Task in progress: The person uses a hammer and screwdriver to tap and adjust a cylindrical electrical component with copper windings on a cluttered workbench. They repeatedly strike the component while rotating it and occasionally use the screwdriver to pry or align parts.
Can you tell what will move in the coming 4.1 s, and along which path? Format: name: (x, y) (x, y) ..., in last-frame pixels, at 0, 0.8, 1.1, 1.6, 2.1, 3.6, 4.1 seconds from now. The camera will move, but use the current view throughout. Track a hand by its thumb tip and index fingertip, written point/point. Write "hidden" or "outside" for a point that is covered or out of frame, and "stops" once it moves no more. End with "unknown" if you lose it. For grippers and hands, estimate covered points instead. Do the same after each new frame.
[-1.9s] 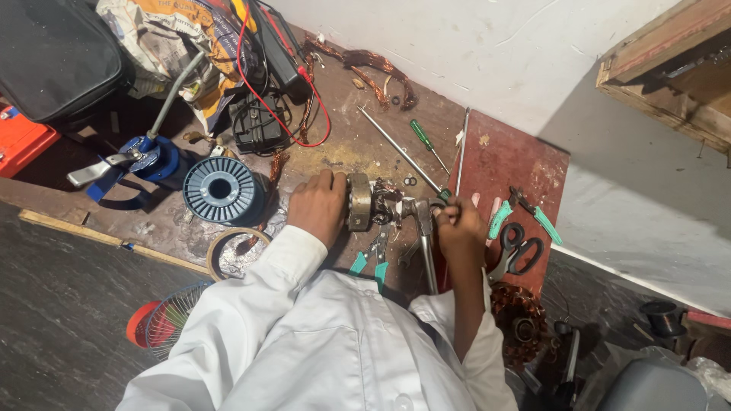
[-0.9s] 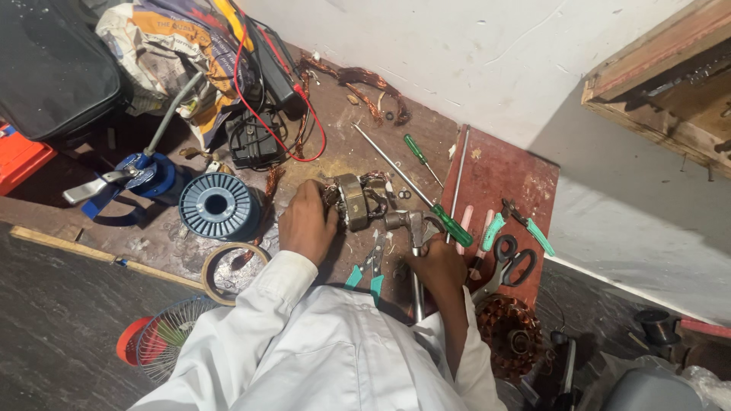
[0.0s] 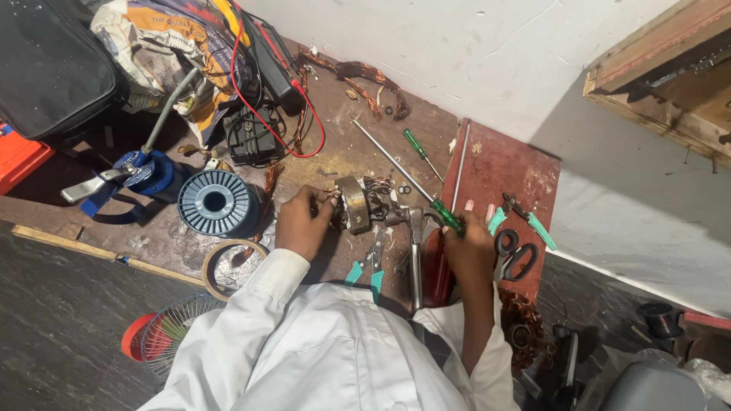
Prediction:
metal motor stator with copper windings: (354, 204) (358, 206) (360, 204) (355, 208) (364, 209) (369, 205) (371, 205)
pink-handled pliers: (480, 215) (480, 215) (480, 215) (480, 215) (480, 215) (470, 237) (473, 236)
left hand: (333, 199)/(321, 201) (328, 193)/(321, 203) (328, 194)/(324, 201) (335, 212)/(323, 202) (363, 240)/(377, 181) (372, 232)/(369, 182) (373, 232)/(369, 183)
right hand: (448, 229)/(457, 216) (395, 194)/(394, 182) (399, 196)/(399, 187) (377, 200)/(383, 188) (378, 198)/(380, 197) (451, 258)/(463, 262) (460, 249)/(470, 262)

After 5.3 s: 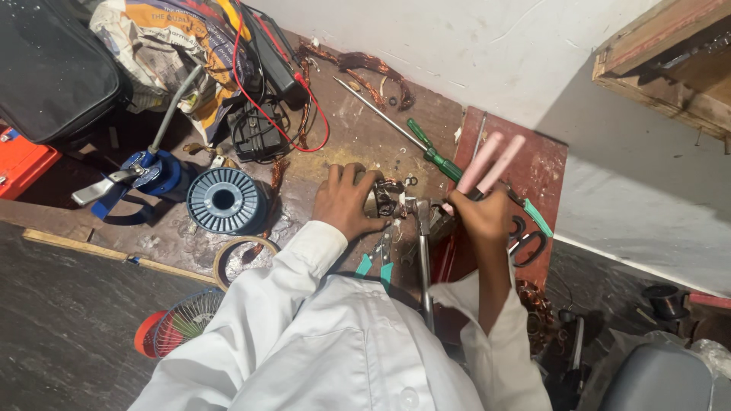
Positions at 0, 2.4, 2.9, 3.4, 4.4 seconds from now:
pink-handled pliers: (474, 188) (479, 203) stops
bare steel pliers: hidden hidden hidden (694, 144) (392, 234)
left hand: (381, 226)/(376, 177) (376, 224)/(376, 174) (376, 226)/(378, 177) (376, 226)/(375, 170) (376, 231)/(365, 167)

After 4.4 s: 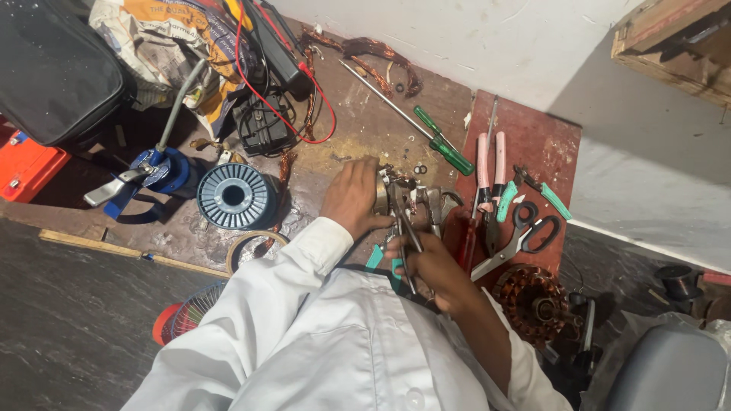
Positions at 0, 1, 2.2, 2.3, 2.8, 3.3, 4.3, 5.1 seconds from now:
metal motor stator with copper windings: (384, 193) (383, 193) (384, 196) (388, 202) (386, 208) (394, 199) (398, 187) (384, 196)
bare steel pliers: (403, 225) (395, 215) (396, 219) (398, 222) (396, 225) (415, 214) (427, 191) (400, 228)
left hand: (387, 222)/(374, 157) (387, 223)/(372, 154) (380, 229)/(375, 165) (379, 228)/(378, 167) (384, 237)/(369, 174) (396, 226)/(372, 178) (407, 214)/(377, 182) (384, 223)/(375, 160)
right hand: (407, 265)/(393, 249) (399, 243)/(403, 228) (394, 242)/(404, 230) (390, 248)/(398, 244) (408, 232)/(420, 216) (427, 222)/(435, 214) (454, 189)/(452, 186) (395, 263)/(396, 251)

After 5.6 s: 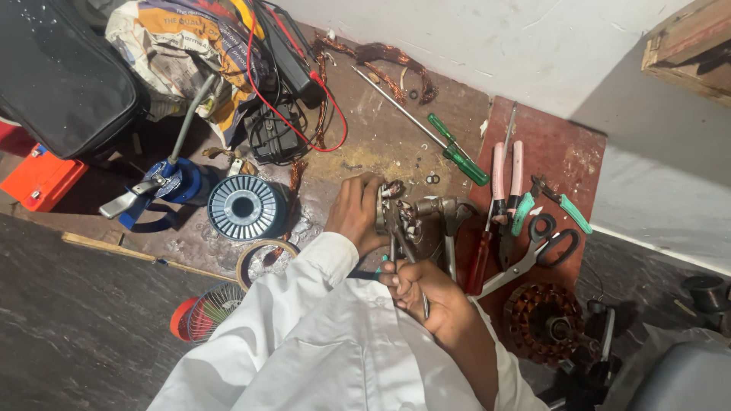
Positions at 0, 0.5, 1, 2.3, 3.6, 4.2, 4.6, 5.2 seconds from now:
metal motor stator with copper windings: (387, 208) (378, 203) (385, 206) (404, 205) (377, 207) (379, 209) (392, 211) (401, 210)
bare steel pliers: (400, 244) (390, 231) (399, 239) (417, 235) (393, 243) (396, 245) (406, 244) (426, 241)
left hand: (386, 239)/(380, 177) (388, 223)/(366, 173) (385, 232)/(368, 173) (396, 234)/(394, 178) (385, 234)/(366, 182) (390, 238)/(365, 185) (395, 241)/(376, 186) (404, 239)/(387, 181)
right hand: (405, 304)/(402, 289) (397, 272)/(386, 262) (403, 266)/(390, 256) (419, 267)/(427, 252) (406, 292)/(389, 274) (408, 288)/(395, 271) (413, 296)/(402, 276) (435, 283)/(427, 273)

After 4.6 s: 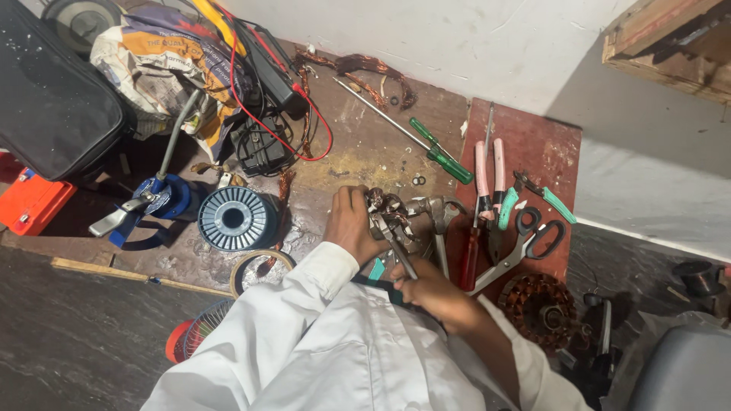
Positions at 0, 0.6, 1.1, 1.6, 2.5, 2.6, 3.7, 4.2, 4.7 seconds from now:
metal motor stator with copper windings: (380, 213) (389, 211) (386, 210) (386, 212) (385, 196) (387, 195) (416, 180) (396, 182) (395, 198)
bare steel pliers: (396, 244) (416, 240) (410, 239) (407, 244) (422, 211) (420, 215) (460, 222) (440, 217) (441, 215)
left hand: (386, 243)/(363, 190) (394, 240)/(374, 184) (395, 237)/(371, 184) (393, 240)/(369, 189) (393, 228)/(368, 180) (393, 226)/(368, 171) (438, 229)/(396, 130) (419, 221)/(383, 149) (408, 234)/(366, 165)
right hand: (407, 296)/(395, 277) (428, 281)/(419, 271) (422, 266)/(429, 252) (413, 279)/(414, 262) (438, 219)/(443, 206) (437, 230)/(444, 214) (438, 243)/(438, 225) (433, 227)/(438, 217) (442, 217)/(451, 210)

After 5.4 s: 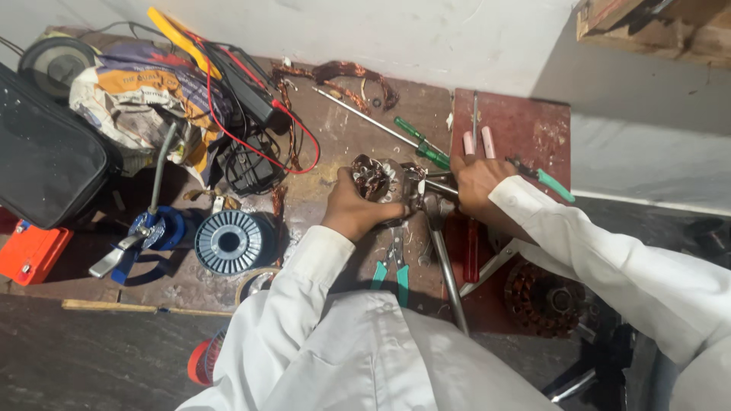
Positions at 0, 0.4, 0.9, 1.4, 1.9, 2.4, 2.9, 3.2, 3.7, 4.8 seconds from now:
metal motor stator with copper windings: (379, 183) (373, 222) (362, 220) (369, 224) (370, 225) (365, 227) (368, 225) (367, 221) (368, 226) (377, 238)
bare steel pliers: (440, 187) (428, 216) (411, 221) (404, 236) (406, 241) (398, 237) (402, 250) (398, 245) (397, 243) (399, 258)
left hand: (399, 209)/(361, 177) (386, 247)/(364, 208) (376, 246)/(339, 190) (378, 255)/(362, 200) (380, 257)/(363, 202) (373, 260)/(363, 201) (380, 255)/(361, 199) (385, 249)/(355, 195) (382, 257)/(359, 199) (388, 270)/(366, 207)
right hand: (465, 191)/(463, 176) (449, 229)/(456, 210) (444, 232)/(434, 208) (425, 265)/(416, 245) (430, 274)/(420, 243) (421, 267)/(403, 235) (409, 265)/(409, 259) (411, 274)/(409, 270) (404, 266)/(399, 247) (404, 299)/(399, 269)

